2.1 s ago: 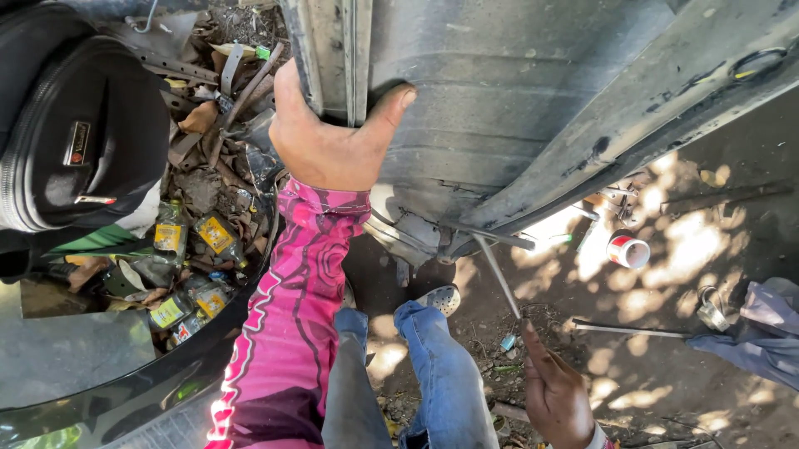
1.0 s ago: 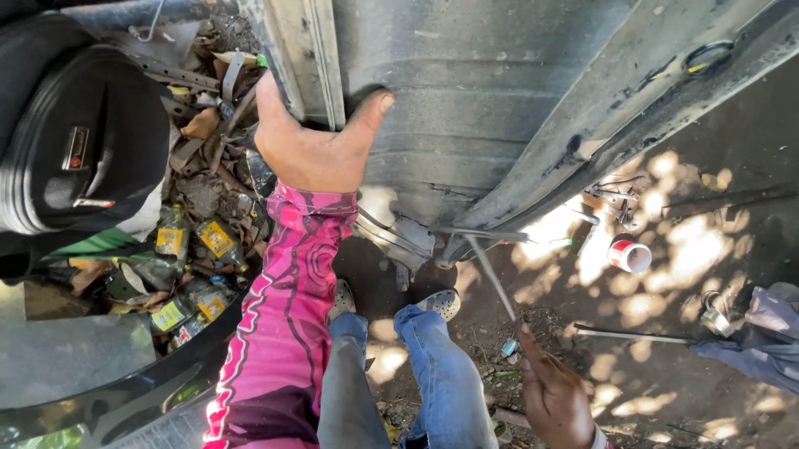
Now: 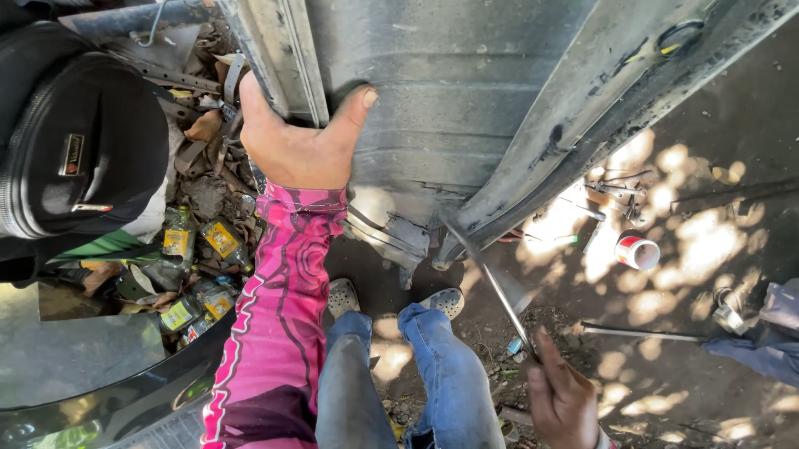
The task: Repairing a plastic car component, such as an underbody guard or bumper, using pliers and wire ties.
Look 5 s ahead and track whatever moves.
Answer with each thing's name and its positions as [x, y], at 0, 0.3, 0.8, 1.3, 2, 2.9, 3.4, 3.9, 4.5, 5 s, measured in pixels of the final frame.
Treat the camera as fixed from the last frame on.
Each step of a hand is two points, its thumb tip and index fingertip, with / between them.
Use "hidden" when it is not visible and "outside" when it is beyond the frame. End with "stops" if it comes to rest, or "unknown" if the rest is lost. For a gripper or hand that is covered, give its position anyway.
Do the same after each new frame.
grey ribbed plastic underbody guard: [452, 110] [457, 106] [448, 113] [446, 116] [445, 117] [447, 125] [446, 126] [444, 124] [467, 130] [456, 130]
metal T-handle wrench: [509, 309] [485, 310] [498, 279] [491, 280] [502, 295] [494, 303] [515, 335] [489, 319] [485, 332] [472, 353]
left hand: [374, 91]/[292, 58] [377, 94]/[301, 57] [372, 95]/[291, 62] [373, 97]/[289, 56] [368, 91]/[287, 54] [372, 86]/[284, 57] [372, 86]/[297, 50] [375, 79]/[303, 48] [395, 77]/[305, 26] [385, 74]/[308, 22]
right hand: [539, 372]/[543, 339] [529, 368]/[524, 334] [536, 360]/[532, 324] [524, 360]/[522, 323] [527, 362]/[525, 327] [521, 359]/[516, 328] [530, 367]/[527, 344] [523, 365]/[526, 335] [539, 358]/[533, 331] [529, 359]/[521, 342]

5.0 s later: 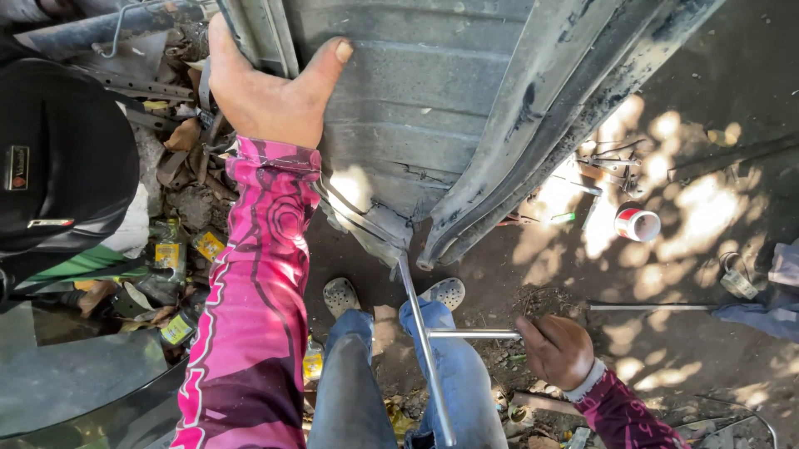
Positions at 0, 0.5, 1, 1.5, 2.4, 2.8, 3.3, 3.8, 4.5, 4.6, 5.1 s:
grey ribbed plastic underbody guard: [427, 100] [444, 102] [418, 102] [454, 97] [475, 111] [481, 102] [481, 98] [482, 94] stops
metal T-handle wrench: [472, 333] [464, 307] [466, 298] [470, 291] [498, 302] [493, 322] [489, 321] [489, 283] [495, 290] [500, 295] [526, 329]
left hand: [344, 45]/outside [373, 46]/[286, 9] [344, 32]/[253, 6] [404, 28]/outside [419, 21]/outside [411, 10]/outside unknown
right hand: [530, 333]/[520, 316] [521, 334]/[512, 303] [515, 336]/[510, 304] [516, 335]/[513, 305] [551, 330]/[539, 303] [541, 331]/[531, 306] [531, 324]/[524, 299] [527, 323]/[523, 296] [525, 328]/[525, 306] [525, 325]/[524, 299] [528, 340]/[530, 319]

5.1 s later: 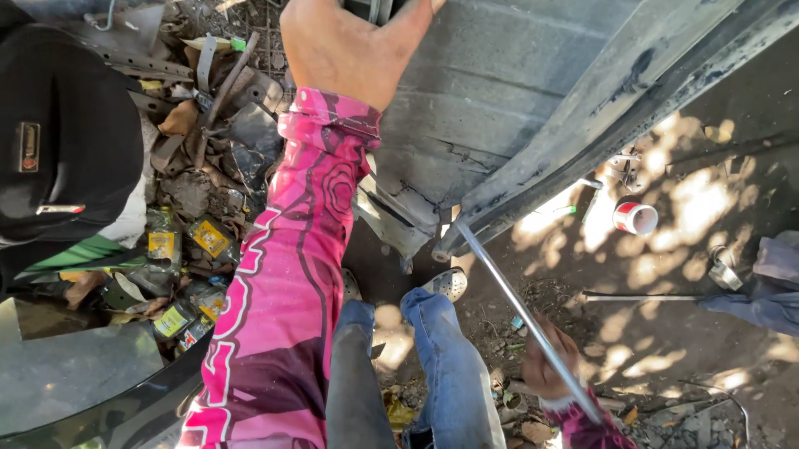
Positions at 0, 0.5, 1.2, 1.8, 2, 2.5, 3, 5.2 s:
grey ribbed plastic underbody guard: [506, 87] [506, 79] [755, 134] outside outside outside outside hidden
metal T-handle wrench: [531, 324] [520, 284] [547, 259] hidden hidden hidden hidden [433, 166]
left hand: outside outside [424, 262]/[366, 235] outside outside outside outside/[398, 390] unknown
right hand: [532, 336]/[534, 315] [537, 330]/[538, 305] [584, 243]/[555, 231] [448, 232]/[434, 229] [424, 214]/[408, 214] [417, 214]/[405, 220] [436, 255]/[430, 262] [442, 214]/[443, 201]

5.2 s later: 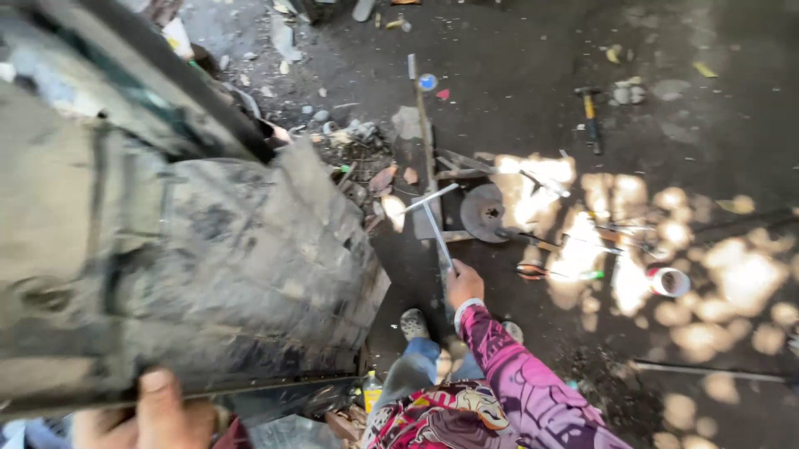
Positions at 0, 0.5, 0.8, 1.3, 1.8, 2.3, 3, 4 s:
grey ribbed plastic underbody guard: [200, 249] [275, 255] [295, 241] [293, 231] [286, 241] [325, 253] [329, 211] [328, 226]
metal T-handle wrench: [437, 232] [443, 226] [445, 222] [445, 226] [443, 229] [377, 327] [377, 327] hidden
left hand: [151, 370]/[125, 336] [259, 331]/[247, 318] [264, 326]/[257, 319] [266, 319]/[259, 312] [257, 314]/[250, 299] [260, 310]/[261, 279] [237, 247]/[250, 220] [194, 159]/[206, 129]
right hand: [449, 266]/[452, 258] [447, 261]/[447, 253] [451, 255]/[452, 253] [447, 258]/[450, 256] [447, 259]/[467, 247] [402, 243]/[408, 193] [487, 166]/[515, 91] [445, 281]/[436, 174]

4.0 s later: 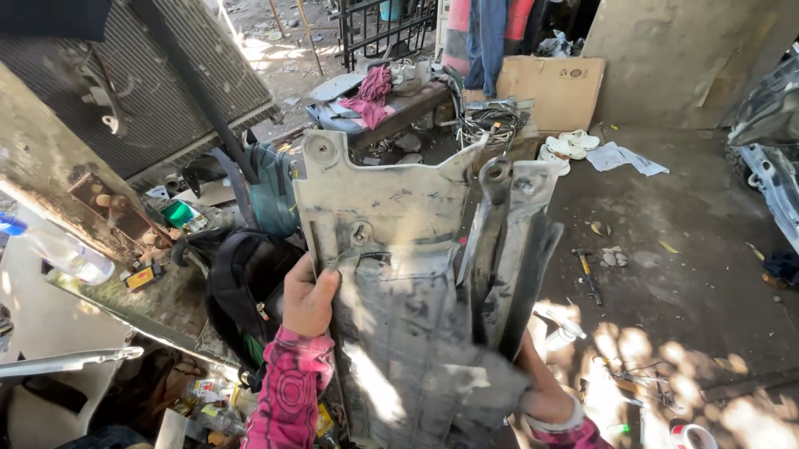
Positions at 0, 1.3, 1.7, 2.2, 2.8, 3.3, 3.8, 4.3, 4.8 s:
grey ribbed plastic underbody guard: [418, 331] [366, 336] [319, 352] [363, 324] [363, 354] [352, 372] [301, 409] [299, 383] [291, 397]
left hand: [334, 271]/[341, 253] [342, 396]/[319, 361] [305, 407]/[280, 373] [389, 403]/[370, 385] [393, 424]/[365, 399] [300, 282]/[255, 268] [311, 281]/[259, 271] [271, 292]/[215, 297] [271, 299]/[216, 309]
right hand: [513, 387]/[502, 300] [377, 343]/[366, 309] [388, 371]/[375, 319] [411, 361]/[398, 342] [437, 362]/[428, 349] [430, 362]/[423, 346] [463, 321]/[452, 293] [312, 365]/[315, 304] [296, 382]/[308, 306]

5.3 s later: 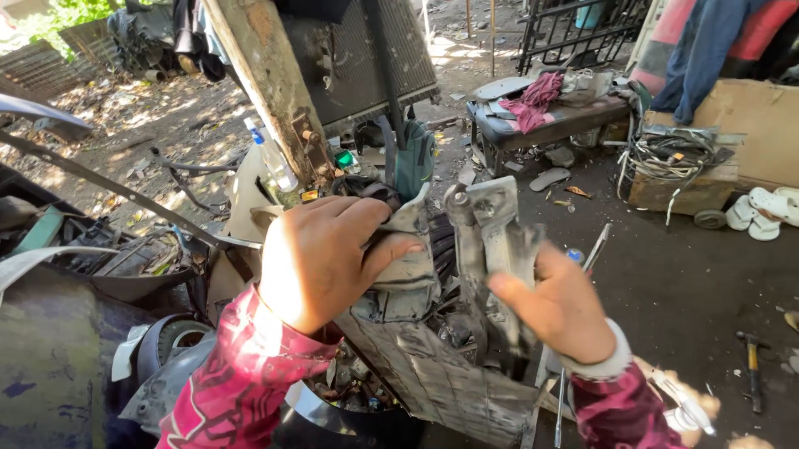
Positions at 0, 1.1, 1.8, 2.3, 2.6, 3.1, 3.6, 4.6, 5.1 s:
grey ribbed plastic underbody guard: [431, 318] [429, 319] [439, 332] [447, 325] [467, 328] [597, 251] hidden hidden outside
left hand: [418, 246]/[380, 220] [433, 247]/[398, 217] [439, 241]/[406, 215] [451, 241]/[419, 214] [476, 234]/[448, 198] unknown
right hand: [502, 278]/[509, 241] [462, 272]/[471, 246] [466, 282]/[482, 252] [471, 279]/[488, 249] [489, 283]/[510, 248] [596, 350]/[643, 296] unknown

